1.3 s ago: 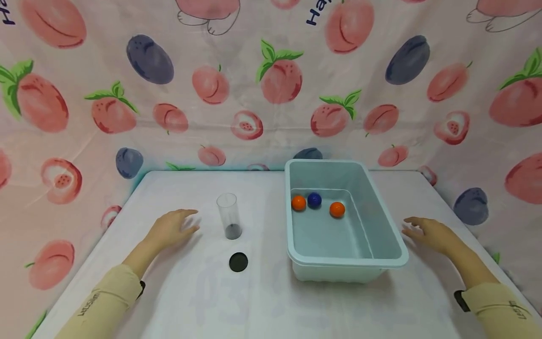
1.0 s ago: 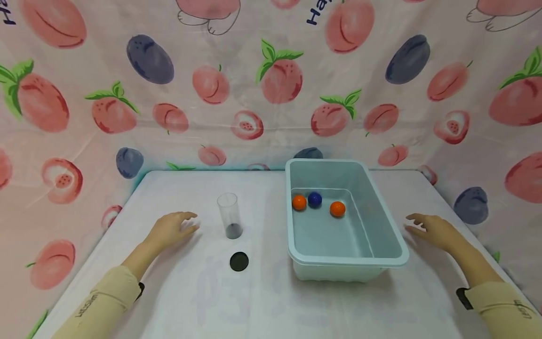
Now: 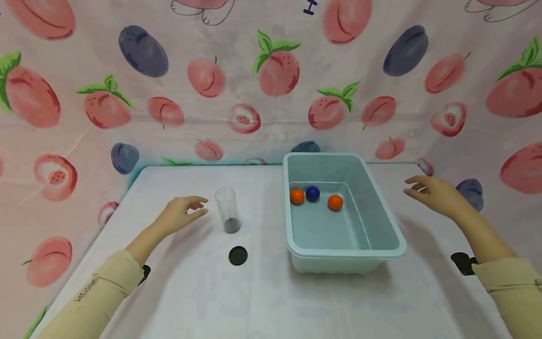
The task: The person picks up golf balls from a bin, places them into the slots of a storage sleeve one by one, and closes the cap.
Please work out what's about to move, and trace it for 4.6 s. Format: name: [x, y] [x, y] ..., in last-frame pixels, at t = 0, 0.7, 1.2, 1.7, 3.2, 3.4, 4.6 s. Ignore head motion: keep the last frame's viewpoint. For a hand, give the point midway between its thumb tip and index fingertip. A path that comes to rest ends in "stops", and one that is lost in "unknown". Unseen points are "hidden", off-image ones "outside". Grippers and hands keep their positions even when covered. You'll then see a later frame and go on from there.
left hand: [209, 206] [218, 202] [225, 201] [228, 203] stops
right hand: [404, 188] [380, 171] [350, 169] [330, 167] [308, 183] [305, 186] [296, 197]

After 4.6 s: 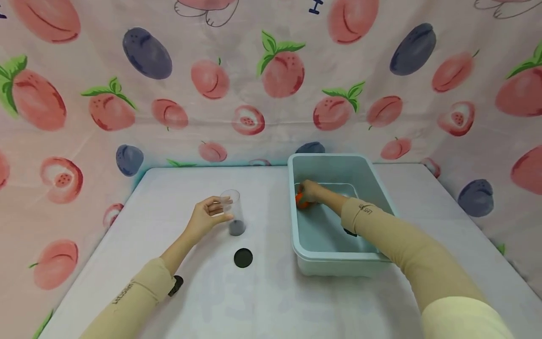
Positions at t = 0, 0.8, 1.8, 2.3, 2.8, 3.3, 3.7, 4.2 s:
clear plastic tube sleeve: [234, 212] [234, 213] [243, 203] [252, 193] [262, 194] stops
orange golf ball: [302, 201] [302, 195] [306, 184] [306, 173] [300, 167] [293, 173] [291, 174] [257, 211]
left hand: [234, 209] [234, 208] [247, 194] [257, 185] [267, 185] [275, 185] stops
right hand: [301, 198] [300, 194] [305, 181] [306, 168] [302, 161] [294, 168] [291, 169] [298, 168]

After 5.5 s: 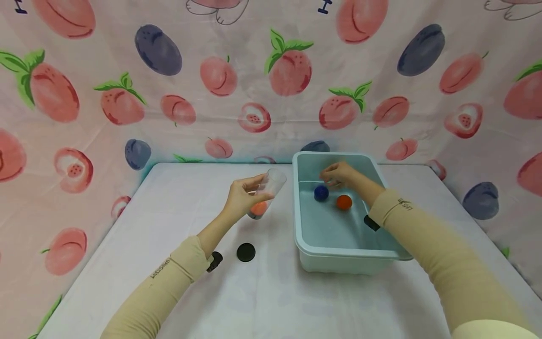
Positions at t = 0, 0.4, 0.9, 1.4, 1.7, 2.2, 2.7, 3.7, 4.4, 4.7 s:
blue golf ball: [321, 193] [321, 193] [321, 193] [321, 194] [321, 194] [321, 192] [317, 185] [307, 171] [295, 174] [286, 178]
right hand: [322, 176] [322, 182] [324, 185] [325, 189] [324, 189] [321, 189] [319, 181] [309, 165] [299, 167] [297, 166]

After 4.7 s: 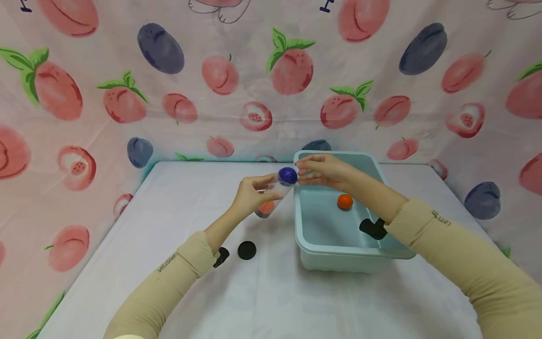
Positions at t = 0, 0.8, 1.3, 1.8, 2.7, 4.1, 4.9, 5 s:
blue golf ball: [287, 176] [270, 195] [267, 196] [265, 197] [269, 196] [270, 199] [275, 196] [275, 196]
orange golf ball: [345, 202] [345, 202] [345, 202] [345, 202] [345, 202] [342, 199] [336, 184] [336, 181]
right hand: [298, 165] [310, 167] [318, 171] [326, 181] [340, 187] [342, 191] [332, 179] [333, 177]

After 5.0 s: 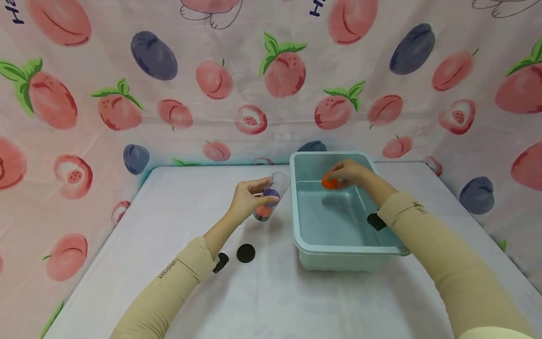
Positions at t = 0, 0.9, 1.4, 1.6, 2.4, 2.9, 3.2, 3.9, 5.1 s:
clear plastic tube sleeve: [272, 197] [275, 195] [276, 196] [275, 197] [275, 197] [272, 197] [268, 196] [256, 195] [227, 203]
orange golf ball: [264, 211] [267, 209] [268, 209] [268, 210] [269, 211] [266, 210] [264, 209] [254, 208] [226, 218]
blue golf ball: [271, 198] [274, 195] [275, 196] [275, 197] [275, 198] [272, 198] [269, 197] [257, 197] [227, 207]
orange golf ball: [330, 182] [319, 177] [305, 176] [300, 175] [281, 184] [279, 184] [274, 183] [258, 181] [227, 191]
left hand: [276, 187] [279, 186] [280, 187] [280, 187] [282, 186] [279, 185] [274, 184] [261, 183] [228, 192]
right hand: [328, 178] [319, 172] [305, 170] [301, 169] [297, 164] [294, 170] [288, 175] [264, 190] [229, 243]

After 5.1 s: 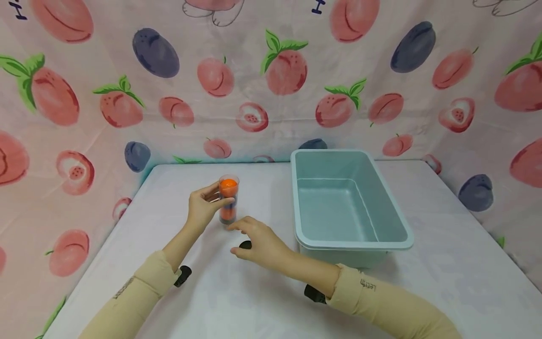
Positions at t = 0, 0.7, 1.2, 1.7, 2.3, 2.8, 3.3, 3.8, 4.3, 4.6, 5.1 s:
clear plastic tube sleeve: [229, 201] [221, 209] [220, 211] stops
black round cap: [246, 247] [246, 247] [243, 250] [243, 250] [243, 248] [241, 235] [241, 224] [233, 206] [223, 193] [222, 193] hidden
orange golf ball: [228, 215] [222, 223] stops
blue golf ball: [229, 204] [222, 212] [221, 213] stops
orange golf ball: [229, 188] [219, 197] [217, 200] [215, 201] [214, 203] stops
left hand: [230, 189] [221, 198] [219, 203] [217, 206] stops
right hand: [231, 239] [242, 247] [242, 249] [245, 252] [244, 248] [241, 235] [237, 222] [231, 206] [222, 193] [221, 192] [209, 196]

